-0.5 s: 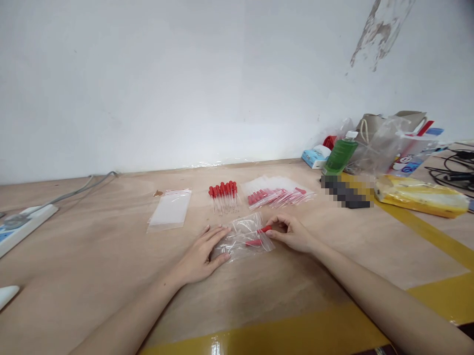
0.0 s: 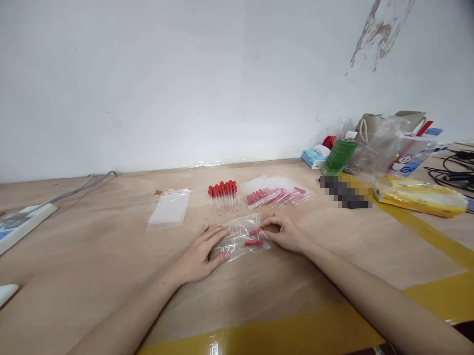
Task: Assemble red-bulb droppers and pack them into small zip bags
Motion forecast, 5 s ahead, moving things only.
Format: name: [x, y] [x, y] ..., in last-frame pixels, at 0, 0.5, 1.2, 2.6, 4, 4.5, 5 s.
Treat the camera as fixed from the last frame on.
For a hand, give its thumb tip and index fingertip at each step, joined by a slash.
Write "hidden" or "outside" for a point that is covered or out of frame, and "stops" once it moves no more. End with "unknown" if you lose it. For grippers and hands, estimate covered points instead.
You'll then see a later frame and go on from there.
red-bulb dropper: hidden hidden [238, 197] [266, 220] [244, 237] stops
red-bulb dropper: hidden hidden hidden [245, 194] [244, 195] [242, 196] [282, 205]
left hand: [227, 253]/[231, 229] [227, 254]/[233, 236] [227, 255]/[234, 238] [227, 254]/[232, 228] [227, 254]/[229, 242] [227, 255]/[232, 236] [226, 255]/[233, 237]
right hand: [260, 232]/[259, 229] [266, 220]/[265, 224] [241, 195]/[241, 187] [272, 216]/[275, 211] [242, 191]/[242, 190] [235, 187]/[239, 184] [281, 201]/[288, 192]

